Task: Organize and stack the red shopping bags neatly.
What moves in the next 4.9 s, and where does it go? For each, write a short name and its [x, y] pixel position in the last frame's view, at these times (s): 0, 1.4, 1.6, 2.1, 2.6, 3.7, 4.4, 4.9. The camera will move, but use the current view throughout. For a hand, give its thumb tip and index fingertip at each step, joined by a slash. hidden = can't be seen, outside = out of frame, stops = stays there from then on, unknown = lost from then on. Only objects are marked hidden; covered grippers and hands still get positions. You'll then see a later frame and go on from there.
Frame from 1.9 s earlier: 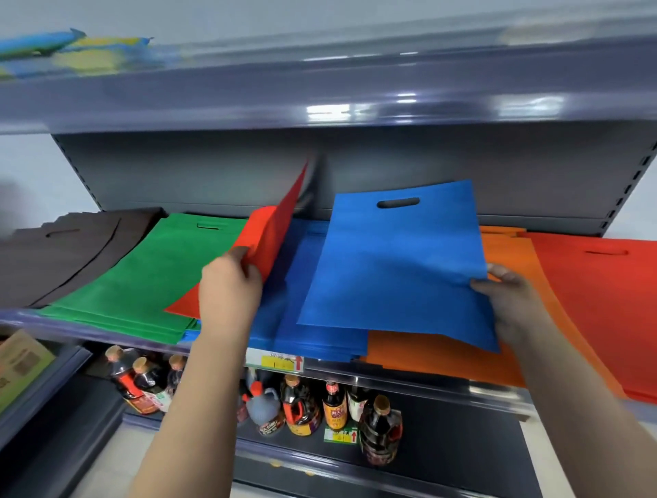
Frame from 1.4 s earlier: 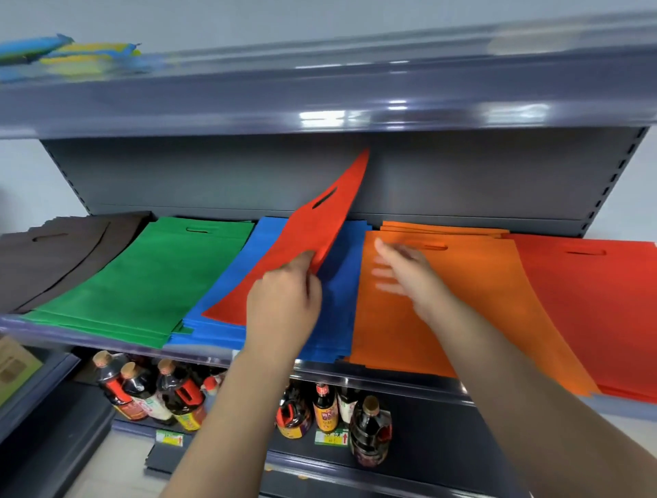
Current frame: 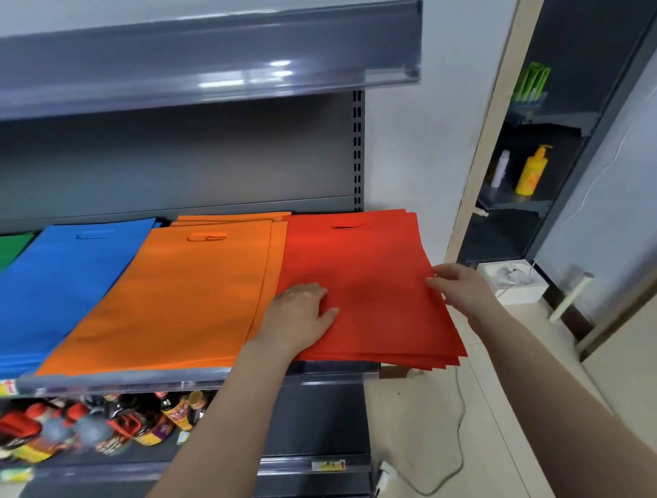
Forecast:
stack of red shopping bags: [368, 293] [417, 283] [398, 275] [359, 307] [370, 214] [366, 201] [372, 199] [372, 210]
left hand: [337, 301]/[328, 284] [293, 286]/[298, 283] [299, 248]/[324, 273] [304, 305]/[289, 283] [311, 208]/[297, 182] [324, 193]/[312, 172] [300, 164]/[285, 142] [310, 161]/[300, 143]
right hand: [425, 276]/[426, 269] [486, 309]/[481, 292] [467, 297]/[466, 280] [411, 307]/[407, 303] [429, 234]/[440, 192] [402, 210]/[411, 178] [433, 190]/[450, 158] [428, 189]/[446, 158]

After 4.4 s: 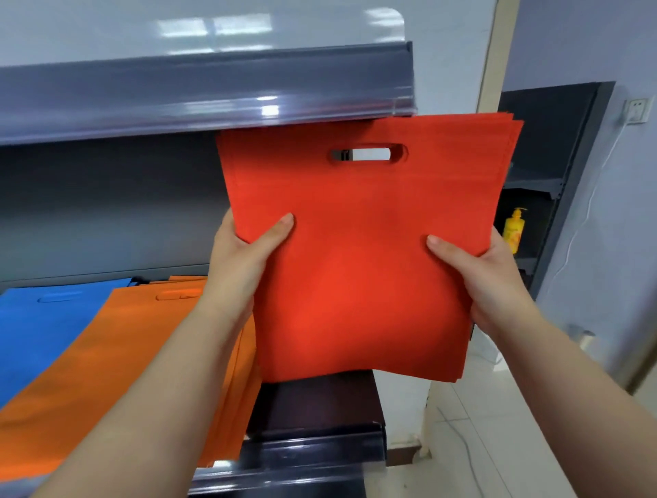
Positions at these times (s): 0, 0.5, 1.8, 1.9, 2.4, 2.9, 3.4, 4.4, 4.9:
stack of red shopping bags: [364, 252] [367, 267] [357, 266] [355, 270] [354, 252] [354, 259] [357, 260] [352, 262] [356, 321]
left hand: [288, 213]/[273, 192] [298, 210]/[288, 194] [291, 244]/[274, 217] [290, 249]/[276, 225] [284, 249]/[271, 226] [286, 279]/[276, 261] [290, 292]/[280, 274] [287, 316]/[271, 294] [291, 330]/[276, 319]
right hand: [429, 238]/[442, 207] [423, 237]/[438, 207] [413, 245]/[439, 209] [411, 252]/[436, 225] [419, 248]/[439, 224] [414, 276]/[437, 249] [414, 299]/[434, 267] [419, 301]/[434, 277] [403, 312]/[406, 300]

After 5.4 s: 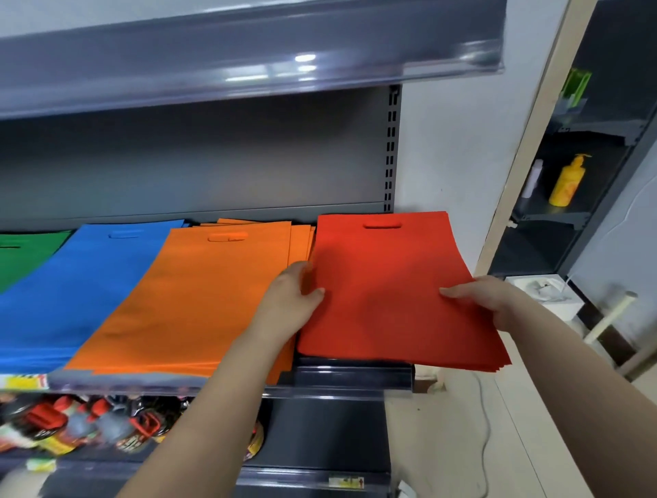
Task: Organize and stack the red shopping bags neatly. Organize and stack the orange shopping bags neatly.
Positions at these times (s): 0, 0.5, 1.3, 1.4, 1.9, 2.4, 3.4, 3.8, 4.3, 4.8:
stack of red shopping bags: [390, 287] [382, 288] [381, 281] [379, 280] [354, 282] [352, 280] [370, 283] [371, 283] [365, 282] [363, 286]
stack of orange shopping bags: [200, 300] [200, 300] [192, 295] [188, 295] [180, 294] [185, 292] [191, 293] [192, 281] [201, 288] [196, 288]
left hand: [320, 284]/[306, 257] [299, 309]/[294, 286] [213, 299]/[213, 292] [214, 298]/[214, 291] [193, 280]/[194, 285] [200, 294]/[207, 291] [208, 305]/[208, 282] [184, 288]/[179, 273] [211, 292]/[206, 268] [230, 311]/[222, 280]
right hand: [433, 293]/[442, 290] [402, 257]/[427, 230] [319, 315]/[326, 303] [321, 318]/[327, 304] [259, 297]/[272, 301] [263, 292]/[263, 288] [346, 302]/[351, 281] [308, 314]/[314, 284] [286, 329]/[284, 279] [254, 286]/[269, 286]

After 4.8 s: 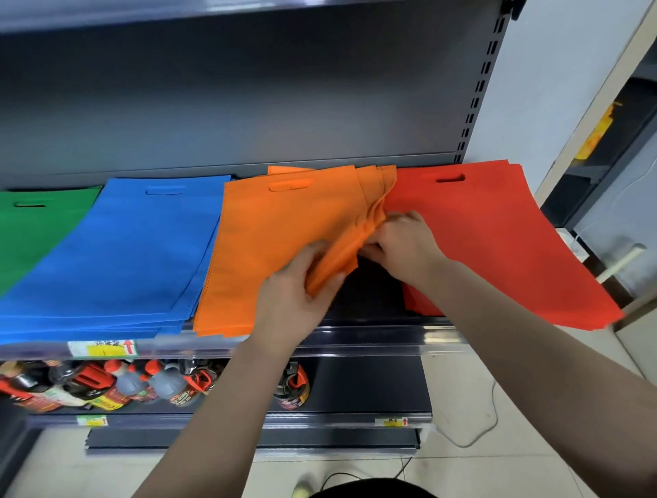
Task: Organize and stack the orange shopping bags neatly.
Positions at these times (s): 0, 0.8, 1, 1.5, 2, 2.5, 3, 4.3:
stack of red shopping bags: [477, 241] [464, 243] [464, 241] [444, 241] [455, 243] stops
stack of orange shopping bags: [287, 246] [312, 225] [325, 227] [324, 217] [326, 222] [340, 241] [271, 220] [230, 194]
left hand: [344, 270]/[326, 237] [328, 248]/[326, 221] [341, 244]/[338, 228] [327, 236]/[328, 243] [346, 257]/[351, 217] [317, 284]/[321, 249] [194, 244]/[197, 216] [158, 146]/[130, 114]
right hand: [351, 243]/[359, 243] [501, 236]/[540, 226] [503, 237]/[541, 228] [494, 227]/[520, 226] [416, 150]/[391, 208] [389, 241]/[387, 234] [339, 228]/[338, 205] [277, 162]/[294, 126]

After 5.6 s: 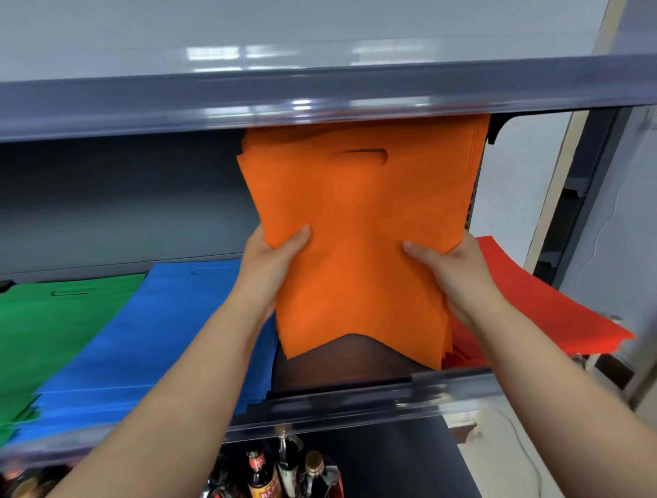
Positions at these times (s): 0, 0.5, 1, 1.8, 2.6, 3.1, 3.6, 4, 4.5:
left hand: [309, 226]/[303, 210] [299, 200]/[281, 178] [317, 191]/[284, 163] [287, 157]/[254, 128] [317, 209]/[303, 192] [315, 247]/[301, 227] [305, 259]/[295, 239] [317, 281]/[307, 267] [317, 294]/[307, 282]
right hand: [402, 242]/[413, 215] [408, 235]/[451, 189] [429, 213]/[464, 172] [432, 186]/[494, 118] [415, 223]/[445, 187] [408, 260]/[429, 228] [400, 260]/[409, 229] [401, 281]/[405, 261] [408, 286]/[415, 262]

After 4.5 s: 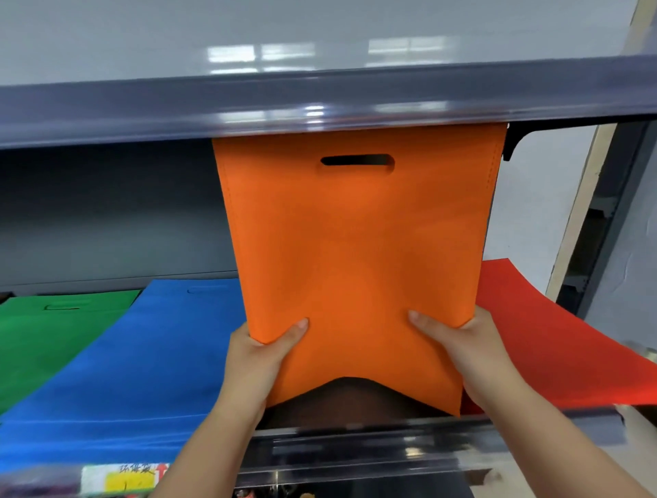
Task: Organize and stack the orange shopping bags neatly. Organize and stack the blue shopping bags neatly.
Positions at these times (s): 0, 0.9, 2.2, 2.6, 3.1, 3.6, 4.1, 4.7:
stack of orange shopping bags: [359, 262] [351, 263] [340, 344] [345, 344] [350, 333] stops
stack of blue shopping bags: [139, 368] [139, 368] [139, 368] [139, 368] [139, 368] [139, 368] [102, 353] [123, 352]
left hand: [306, 322]/[296, 308] [285, 318]/[261, 289] [289, 334]/[271, 330] [294, 335]/[287, 334] [304, 380]/[292, 352] [178, 487]/[187, 393] [142, 390]/[168, 365] [113, 352]/[123, 337]
right hand: [408, 317]/[417, 290] [412, 314]/[448, 273] [427, 349]/[426, 327] [429, 349]/[430, 327] [353, 386]/[351, 351] [246, 398]/[252, 359] [250, 382]/[239, 379] [217, 419]/[245, 381]

